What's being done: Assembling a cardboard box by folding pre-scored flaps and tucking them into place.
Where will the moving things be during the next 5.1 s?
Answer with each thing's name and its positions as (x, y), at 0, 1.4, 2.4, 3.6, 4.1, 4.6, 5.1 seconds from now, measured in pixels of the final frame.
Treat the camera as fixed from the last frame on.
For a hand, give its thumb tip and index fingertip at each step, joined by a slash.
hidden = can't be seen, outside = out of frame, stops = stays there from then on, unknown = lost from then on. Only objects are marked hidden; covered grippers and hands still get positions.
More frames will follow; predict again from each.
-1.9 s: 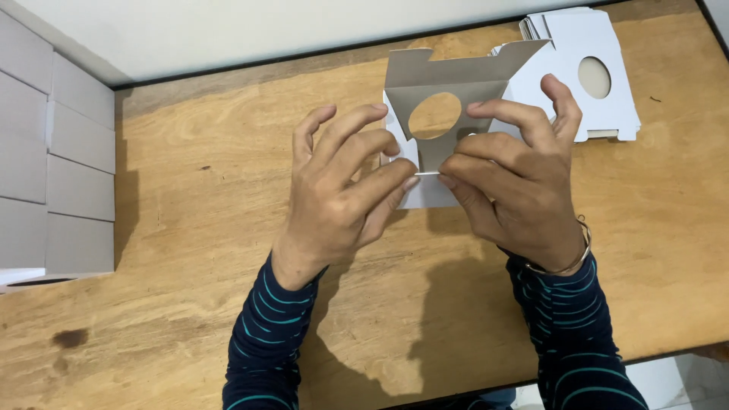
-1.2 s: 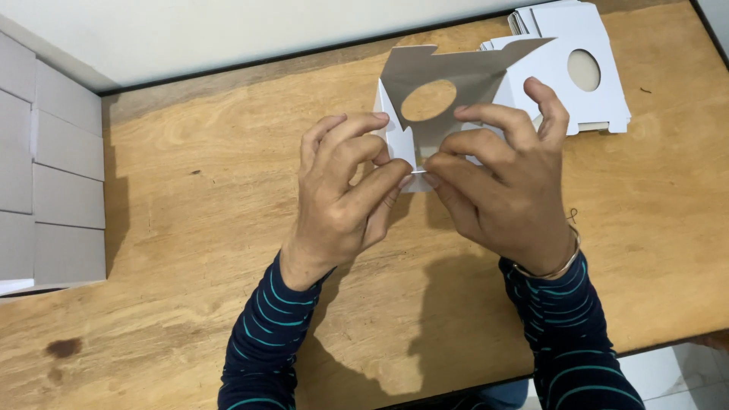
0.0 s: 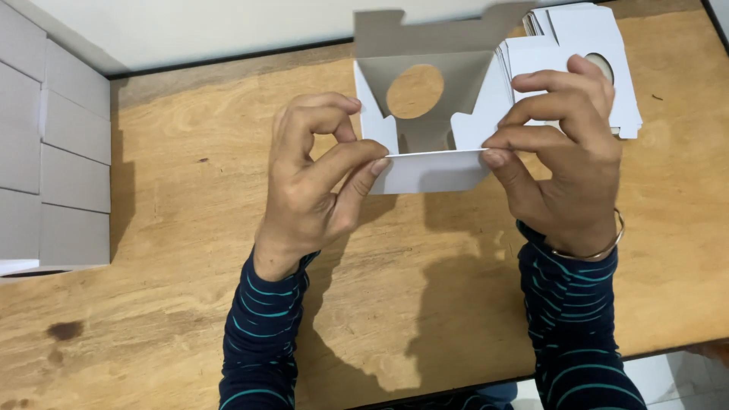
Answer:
white cardboard box with oval window: (433, 114) (398, 173) (427, 112) (430, 129) (413, 137) (408, 129) (410, 126)
left hand: (382, 153)/(378, 154) (343, 208)/(365, 66) (418, 165)/(340, 47) (401, 163)/(388, 152) (417, 171)/(394, 163) (410, 166)/(394, 165) (417, 166)/(401, 161)
right hand: (484, 147)/(487, 145) (524, 150)/(543, 83) (437, 130)/(473, 70) (453, 155)/(466, 135) (443, 170)/(455, 160) (467, 156)/(474, 143) (475, 154)/(483, 146)

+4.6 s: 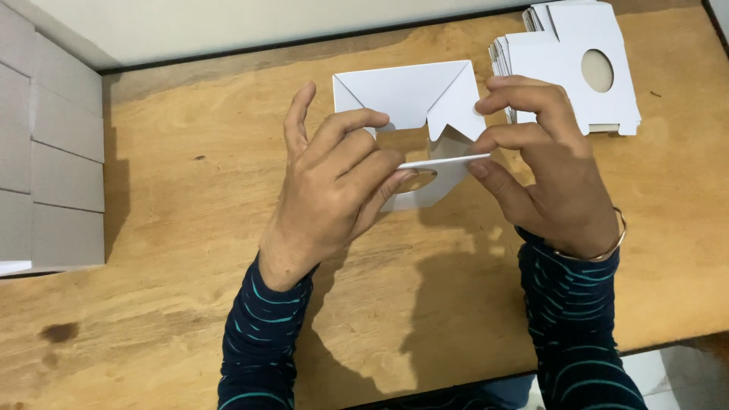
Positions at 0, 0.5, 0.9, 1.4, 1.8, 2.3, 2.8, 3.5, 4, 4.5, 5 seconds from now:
white cardboard box with oval window: (410, 128) (413, 125) (389, 122) (381, 126) (383, 128) (387, 125) (373, 118) (388, 125) (398, 126) (404, 130) (419, 148)
left hand: (413, 165)/(396, 164) (419, 165)/(403, 160) (427, 154)/(421, 168) (409, 150)/(418, 160) (419, 151)/(421, 161) (417, 152)/(428, 158) (400, 142)/(415, 146) (411, 153)/(422, 154) (423, 155)/(418, 152) (414, 155)/(419, 150) (429, 164)/(427, 166)
right hand: (471, 156)/(477, 142) (478, 153)/(486, 146) (440, 162)/(451, 165) (450, 160)/(452, 151) (435, 162)/(444, 158) (447, 161)/(446, 155) (449, 153)/(453, 141) (442, 154)/(447, 144) (440, 148)/(446, 148) (445, 149)/(450, 150) (447, 159)/(451, 161)

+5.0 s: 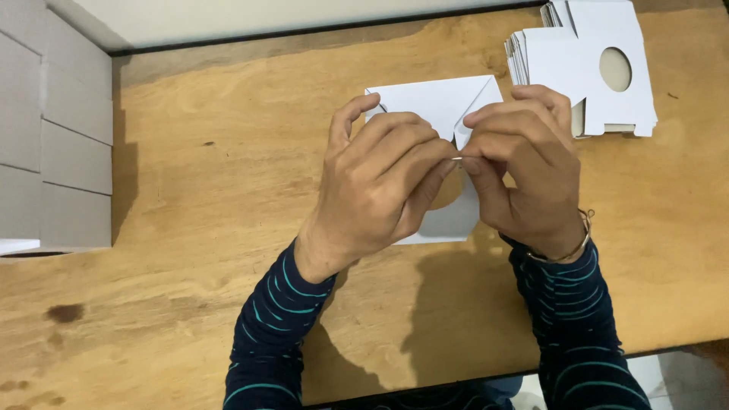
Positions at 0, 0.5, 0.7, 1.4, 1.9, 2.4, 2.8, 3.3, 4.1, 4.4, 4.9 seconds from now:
white cardboard box with oval window: (439, 139) (434, 120) (442, 137) (460, 136) (458, 118) (466, 121) (476, 114) (478, 105) (490, 110) (493, 110) (488, 116)
left hand: (449, 155)/(447, 157) (444, 151)/(448, 150) (452, 154)/(449, 150) (456, 153)/(448, 152) (444, 150)/(451, 158) (438, 141)/(441, 152) (456, 143)/(449, 144) (444, 137)/(449, 136) (441, 145)/(452, 144) (436, 142)/(446, 140) (452, 155)/(453, 148)
right hand: (466, 151)/(469, 153) (458, 150)/(459, 149) (465, 149)/(469, 150) (477, 148)/(482, 147) (462, 148)/(467, 152) (468, 141)/(471, 144) (472, 134)/(473, 145) (457, 136)/(468, 146) (472, 140)/(471, 148) (474, 137)/(476, 147) (472, 147)/(468, 151)

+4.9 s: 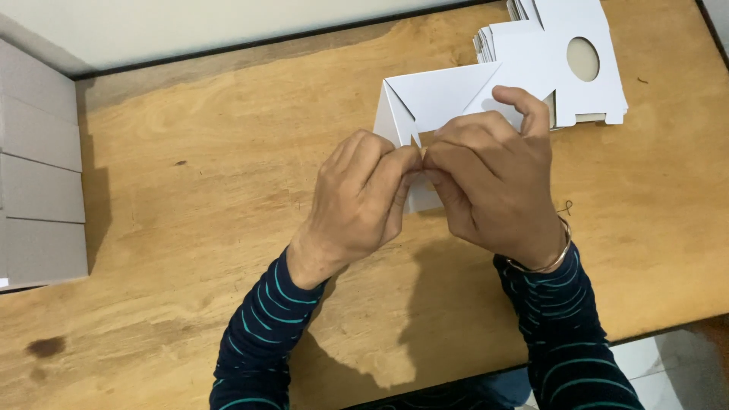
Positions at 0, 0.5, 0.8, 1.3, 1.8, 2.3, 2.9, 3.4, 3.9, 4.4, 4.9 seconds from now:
white cardboard box with oval window: (444, 123) (447, 124) (458, 125) (441, 137) (430, 141) (416, 130) (400, 122) (393, 123) (383, 125) (382, 131) (400, 116)
left hand: (412, 165)/(413, 156) (403, 157)/(410, 156) (416, 166)/(414, 153) (404, 168)/(404, 161) (409, 160)/(406, 157) (393, 151)/(392, 145) (391, 155)/(389, 156) (399, 155)/(392, 151) (396, 152)/(398, 159) (402, 154)/(401, 154) (363, 140)/(351, 129)
right hand: (430, 156)/(429, 158) (440, 148)/(445, 155) (438, 159)/(440, 163) (436, 158)/(440, 166) (439, 154)/(446, 160) (425, 144)/(434, 145) (415, 151)/(425, 150) (424, 145)/(435, 144) (425, 147)/(431, 146) (421, 153)/(425, 148) (458, 127)/(464, 132)

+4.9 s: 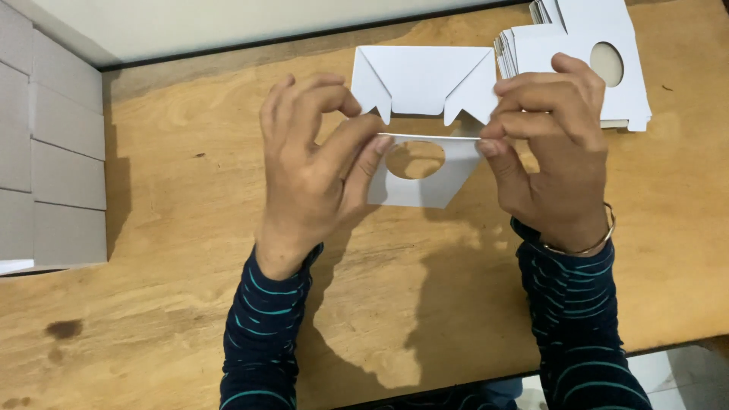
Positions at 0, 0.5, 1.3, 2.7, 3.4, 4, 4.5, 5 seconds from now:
white cardboard box with oval window: (424, 116) (430, 106) (422, 103) (469, 122) (473, 114) (470, 119) (464, 118) (470, 127)
left hand: (386, 138)/(374, 127) (363, 123)/(362, 115) (398, 135)/(359, 56) (396, 142)/(394, 179) (424, 169)/(432, 156) (411, 164)/(423, 124) (415, 164)/(434, 149) (409, 170)/(455, 140)
right hand: (481, 128)/(487, 134) (504, 129)/(507, 120) (477, 148)/(499, 116) (525, 118)/(539, 51) (488, 126)/(544, 52) (502, 134)/(540, 57) (514, 124)/(537, 54) (536, 136)/(533, 62)

